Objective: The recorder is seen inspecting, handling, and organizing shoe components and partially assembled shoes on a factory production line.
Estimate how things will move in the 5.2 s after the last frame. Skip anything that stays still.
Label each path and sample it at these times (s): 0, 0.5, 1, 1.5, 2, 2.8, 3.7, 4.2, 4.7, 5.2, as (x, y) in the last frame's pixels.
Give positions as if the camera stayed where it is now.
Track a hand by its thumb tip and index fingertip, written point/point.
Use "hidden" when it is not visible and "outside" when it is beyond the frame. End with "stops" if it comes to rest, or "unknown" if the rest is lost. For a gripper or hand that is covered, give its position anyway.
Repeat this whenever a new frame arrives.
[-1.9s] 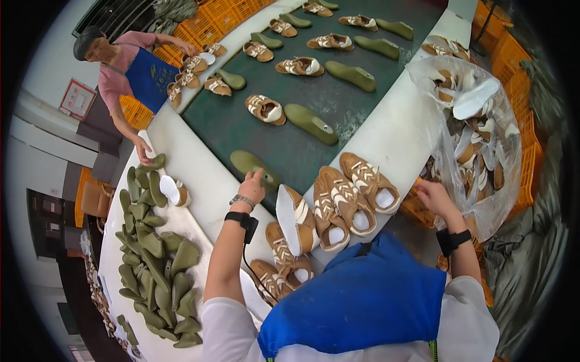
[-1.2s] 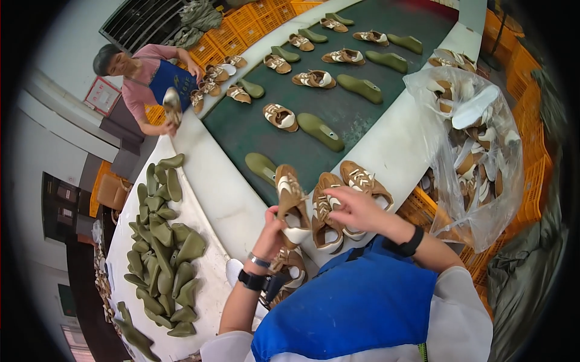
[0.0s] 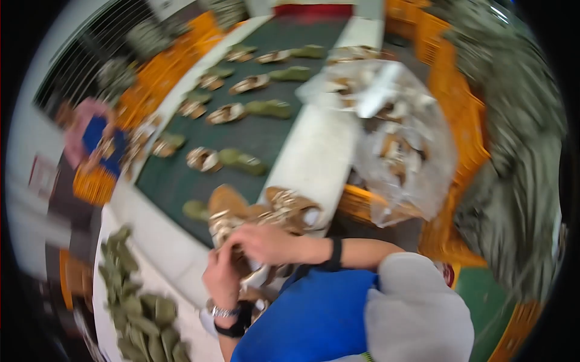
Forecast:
brown sneaker upper: (231, 226) (241, 228) (201, 231) (183, 210) (181, 206) (182, 199) stops
brown sneaker upper: hidden hidden hidden hidden (430, 154) (321, 164) (247, 212) (110, 154) stops
brown sneaker upper: (379, 91) (379, 91) (379, 91) (379, 91) (379, 91) (379, 91) (379, 91) (374, 123) (300, 180) (179, 236)
left hand: (233, 257)/(233, 242) (238, 253)/(220, 233) (214, 251)/(208, 239) (203, 214)/(191, 207) (191, 220)/(184, 214) (297, 230)/(276, 197) (238, 237)/(226, 219) (181, 233)/(181, 228) (255, 231)/(232, 205) (186, 251)/(161, 235)
right hand: (248, 246)/(235, 240) (259, 227)/(249, 217) (269, 210)/(260, 196) (339, 179)/(335, 173) (416, 154)/(417, 148) (327, 209)/(329, 198) (306, 201)/(301, 179) (374, 142)/(385, 136) (326, 195)/(315, 180) (327, 186)/(320, 178)

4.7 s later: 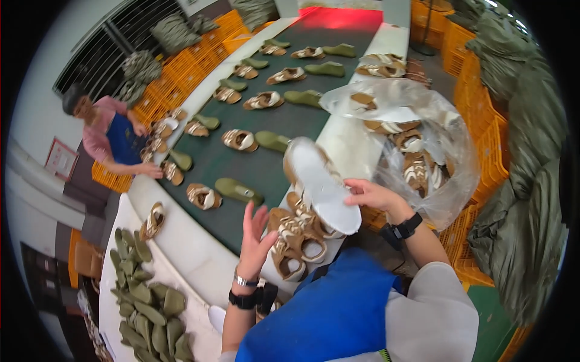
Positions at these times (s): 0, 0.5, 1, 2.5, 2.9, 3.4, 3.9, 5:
brown sneaker upper: (322, 186) (195, 233) (150, 226) stops
brown sneaker upper: hidden (413, 178) (420, 169) (221, 230) (163, 213) stops
brown sneaker upper: hidden hidden hidden hidden (418, 167) (426, 159) (446, 132) (155, 248)
brown sneaker upper: hidden hidden hidden hidden hidden hidden (405, 157) (349, 170)
left hand: (274, 233)/(253, 206) (201, 248)/(178, 231) (249, 258)/(242, 239) (205, 239)/(220, 230) (221, 233)/(224, 228) (300, 250)/(304, 234) (313, 251)/(309, 229) (281, 254)/(274, 235)
right hand: (346, 201)/(335, 186) (346, 192)/(340, 184) (431, 186)/(438, 167) (353, 195)/(347, 182) (427, 175)/(432, 169) (424, 171)/(432, 166) (433, 153)/(441, 146) (368, 183)/(369, 173)

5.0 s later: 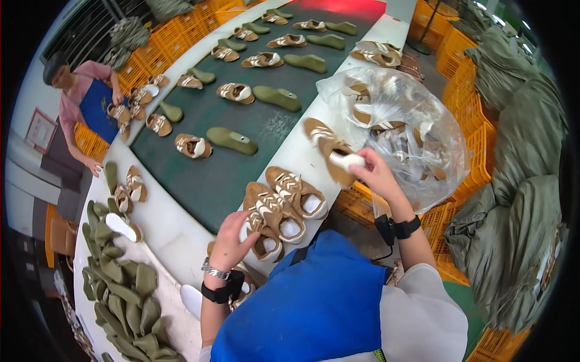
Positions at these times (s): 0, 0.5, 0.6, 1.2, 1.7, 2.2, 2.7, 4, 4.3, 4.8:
brown sneaker upper: (332, 151) (312, 158) stops
brown sneaker upper: hidden (368, 116) (368, 114) (358, 96) (277, 174) (259, 176) (326, 139) (322, 136) stops
green shoe last: (111, 175) (111, 175) (111, 175) (111, 175) (111, 175) (111, 175) (111, 175) (144, 243) (168, 192) (206, 164)
brown sneaker upper: hidden hidden hidden hidden hidden hidden hidden (221, 282) (221, 268) (212, 276)
left hand: (255, 234)/(248, 213) (275, 258)/(270, 237) (279, 259)/(274, 239) (287, 251)/(282, 228) (223, 194)/(232, 184) (213, 213)/(217, 212) (251, 263)/(237, 250) (241, 295)/(213, 288) (242, 288)/(219, 280) (247, 286)/(234, 274)
right hand: (351, 166)/(353, 156) (364, 139)/(361, 131) (365, 127)/(361, 115) (366, 98)/(372, 73) (332, 189)/(334, 141) (307, 194)/(309, 170) (347, 165)/(343, 153) (172, 256)/(170, 252) (187, 192)/(188, 192) (228, 171)/(223, 171)

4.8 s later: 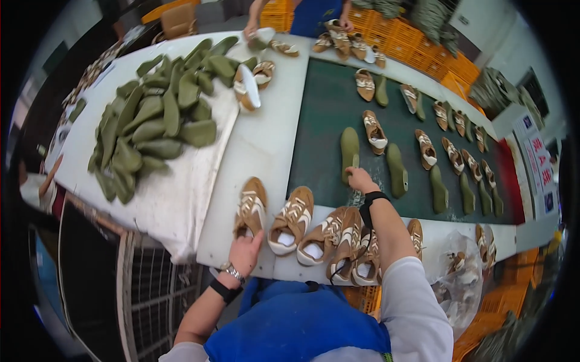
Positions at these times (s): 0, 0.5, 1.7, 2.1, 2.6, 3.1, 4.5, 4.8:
green shoe last: (350, 154) (352, 153) hidden hidden (378, 162) stops
brown sneaker upper: hidden hidden (221, 278) (208, 303) (183, 298) (255, 225) (326, 221) (333, 220)
brown sneaker upper: (250, 212) (242, 221) stops
left hand: (256, 249)/(263, 232) (226, 300)/(210, 289) outside outside (193, 330)/(178, 315) (239, 260)/(233, 244) (308, 224)/(326, 218) (310, 238)/(326, 239)
right hand: (349, 176)/(346, 170) (348, 169)/(346, 161) (225, 286)/(227, 283) (212, 294)/(212, 300) (193, 280)/(190, 280) (261, 263)/(262, 235) (338, 242)/(338, 234) (345, 247)/(352, 246)

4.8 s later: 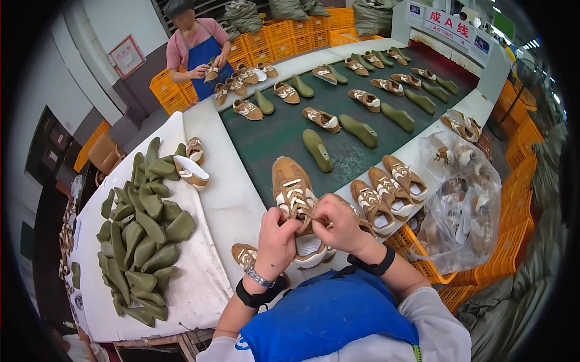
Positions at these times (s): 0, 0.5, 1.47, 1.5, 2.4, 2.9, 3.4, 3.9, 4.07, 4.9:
brown sneaker upper: (372, 206) (372, 206) (372, 206) (372, 206) (372, 206) (372, 206) (372, 206) (357, 195) (330, 204) (309, 222)
brown sneaker upper: (297, 208) (255, 198) (276, 134) (273, 135) (292, 131) stops
brown sneaker upper: (246, 258) (246, 258) (246, 258) (246, 258) (246, 258) (257, 264) (262, 255) (259, 246) stops
green shoe last: (179, 227) (179, 227) (177, 230) (178, 232) (251, 185) (262, 178) (272, 176) stops
left hand: (290, 231)/(298, 223) (253, 213)/(241, 191) (193, 235)/(182, 214) (193, 235)/(184, 214) (256, 223)/(238, 205) (253, 273)/(241, 255) (256, 260)/(249, 243) (311, 233)/(307, 213) (330, 222)/(323, 203) (306, 227)/(304, 224)
right hand: (317, 218)/(318, 213) (285, 232)/(276, 213) (289, 153)/(285, 147) (290, 155)/(286, 150) (250, 173)/(248, 177) (274, 193)/(273, 182) (374, 185)/(368, 182) (351, 236)/(355, 227) (327, 258)/(330, 249) (331, 218)/(324, 212)

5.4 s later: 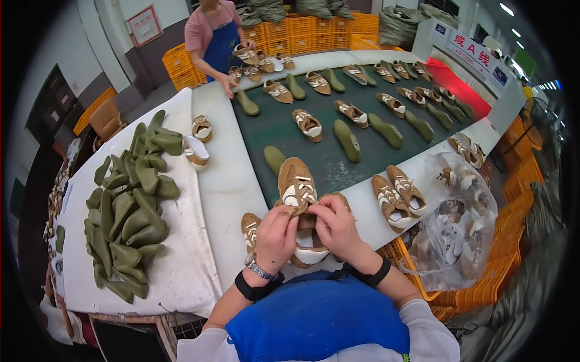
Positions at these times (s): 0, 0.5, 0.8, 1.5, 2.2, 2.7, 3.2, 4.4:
brown sneaker upper: (391, 202) (391, 202) (391, 202) (391, 202) (391, 202) (391, 202) (399, 202) (424, 204)
brown sneaker upper: (300, 206) (312, 207) (306, 206) (281, 191) (283, 162) (267, 138) (273, 136) (273, 136)
left hand: (295, 218)/(295, 213) (294, 220)/(307, 206) (292, 229)/(302, 228) (267, 209)/(263, 184) (235, 228)/(228, 211) (243, 264)/(238, 252) (258, 250)/(256, 235) (425, 240)/(429, 228)
right hand: (320, 216)/(314, 209) (323, 219)/(324, 211) (330, 212)/(335, 203) (293, 245)/(284, 226) (289, 171)/(285, 161) (284, 156)/(275, 148) (416, 209)/(416, 198) (468, 238)/(474, 226)

